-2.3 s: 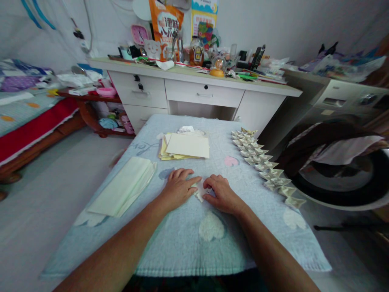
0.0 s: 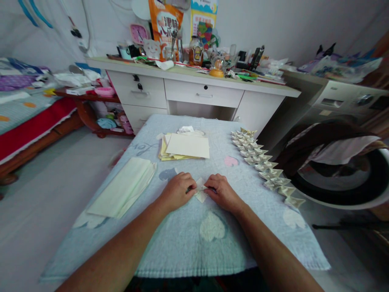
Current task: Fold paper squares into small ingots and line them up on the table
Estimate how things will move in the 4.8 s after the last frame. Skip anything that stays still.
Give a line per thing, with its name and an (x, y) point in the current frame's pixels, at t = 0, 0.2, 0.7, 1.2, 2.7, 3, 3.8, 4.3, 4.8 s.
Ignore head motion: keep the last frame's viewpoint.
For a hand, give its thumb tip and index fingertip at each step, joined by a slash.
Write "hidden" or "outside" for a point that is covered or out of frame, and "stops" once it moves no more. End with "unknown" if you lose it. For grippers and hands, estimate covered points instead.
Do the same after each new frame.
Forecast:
left hand: (196, 191)/(194, 192) (195, 190)/(193, 191) (194, 187)/(192, 189) (194, 185)/(192, 189) (192, 179)/(198, 180) (197, 182)/(204, 182) (195, 185)/(203, 182) stops
right hand: (205, 191)/(204, 191) (205, 189)/(204, 190) (207, 185)/(209, 189) (207, 184)/(210, 188) (207, 183)/(211, 188) (206, 183)/(211, 188) (215, 180)/(215, 182) (203, 185)/(210, 169) (201, 186)/(208, 167)

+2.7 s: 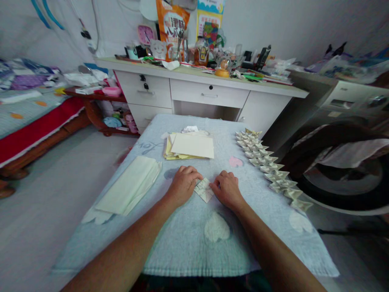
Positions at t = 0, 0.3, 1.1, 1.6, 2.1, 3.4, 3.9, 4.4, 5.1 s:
left hand: (197, 179)/(203, 180) (202, 182)/(208, 182) (199, 185)/(208, 182) (200, 185)/(208, 182) (201, 186)/(209, 182) (194, 188)/(200, 173) (196, 190)/(194, 187) stops
right hand: (211, 184)/(216, 188) (211, 184)/(215, 188) (220, 180)/(220, 182) (207, 185)/(215, 170) (206, 186)/(213, 167) (209, 186)/(216, 163) (209, 185)/(214, 166) (209, 187)/(212, 182) (209, 185)/(211, 186)

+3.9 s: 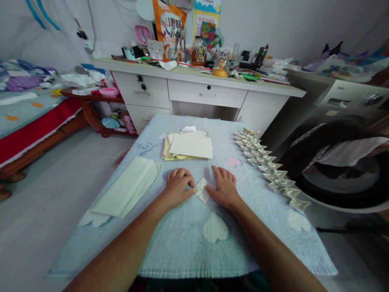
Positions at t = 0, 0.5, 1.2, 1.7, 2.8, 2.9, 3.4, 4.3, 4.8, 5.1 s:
left hand: (195, 191)/(193, 187) (193, 188)/(193, 188) (194, 189)/(193, 190) (193, 187)/(193, 190) (192, 188)/(192, 191) (191, 188)/(191, 190) (194, 183)/(200, 179) (200, 188)/(208, 184) (206, 186)/(204, 181) (206, 181)/(202, 184)
right hand: (207, 186)/(213, 167) (208, 187)/(211, 182) (207, 185)/(210, 186) (207, 185)/(210, 186) (207, 185)/(211, 185) (207, 186)/(211, 185) (207, 186)/(210, 184) (216, 183)/(216, 182) (208, 187)/(212, 185) (210, 181)/(212, 183)

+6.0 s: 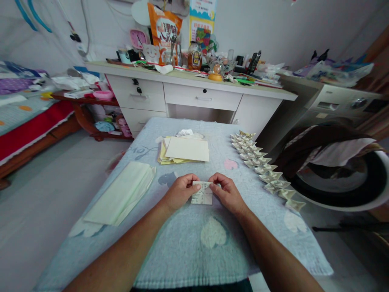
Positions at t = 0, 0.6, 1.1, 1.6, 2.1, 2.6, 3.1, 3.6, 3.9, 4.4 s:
small folded cream paper: (202, 193) (203, 193) (204, 193) (204, 188) (208, 185) (203, 190) (204, 188) stops
left hand: (202, 186)/(199, 186) (202, 187)/(201, 189) (203, 188)/(201, 188) (202, 184)/(200, 185) (203, 186)/(200, 184) (194, 192)/(199, 193) (200, 194)/(201, 196) (198, 190)/(196, 193) (196, 189)/(195, 193) (195, 188)/(193, 193)
right hand: (210, 185)/(211, 187) (211, 184)/(212, 188) (207, 186)/(209, 191) (209, 183)/(207, 186) (206, 187)/(208, 188) (210, 195)/(205, 190) (212, 195)/(206, 190) (212, 188)/(210, 190) (211, 186)/(211, 188) (211, 184)/(212, 188)

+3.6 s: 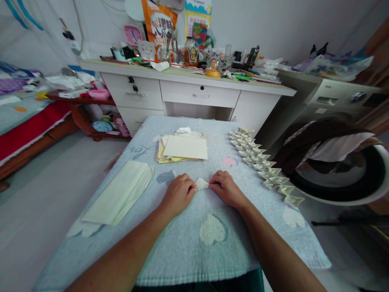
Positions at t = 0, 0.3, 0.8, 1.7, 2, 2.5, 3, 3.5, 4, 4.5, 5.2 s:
left hand: (196, 188)/(195, 191) (194, 187)/(194, 191) (194, 186)/(192, 191) (194, 187)/(191, 189) (194, 186)/(191, 189) (194, 187)/(203, 182) (194, 187)/(203, 181) (193, 188)/(203, 181) (193, 186)/(201, 178) (198, 189)/(202, 183) (196, 188)/(199, 181)
right hand: (210, 186)/(209, 187) (209, 183)/(210, 186) (209, 182)/(211, 185) (209, 182)/(211, 186) (209, 182)/(211, 186) (209, 183)/(212, 185) (206, 184)/(209, 179) (201, 185)/(206, 174) (201, 185)/(206, 173) (206, 184)/(210, 169) (202, 191)/(200, 185)

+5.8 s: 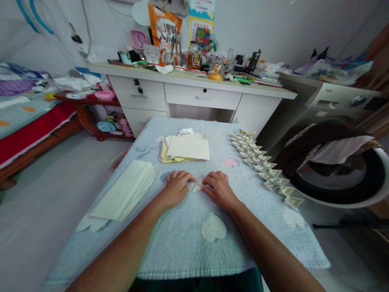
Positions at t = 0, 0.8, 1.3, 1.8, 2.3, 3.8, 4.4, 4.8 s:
small folded cream paper: (197, 186) (198, 182) (200, 179) (200, 179) (204, 180) (201, 181) stops
left hand: (188, 188)/(194, 183) (198, 184)/(198, 183) (201, 184)/(201, 180) (202, 182)/(203, 177) (199, 178)/(198, 176) (198, 178)/(200, 175) (205, 183)/(200, 182) (207, 186)/(205, 186)
right hand: (203, 189)/(202, 185) (201, 187)/(201, 182) (204, 185)/(202, 181) (204, 186)/(206, 179) (206, 187)/(205, 180) (211, 186)/(204, 183) (206, 183)/(208, 187) (208, 181)/(210, 185)

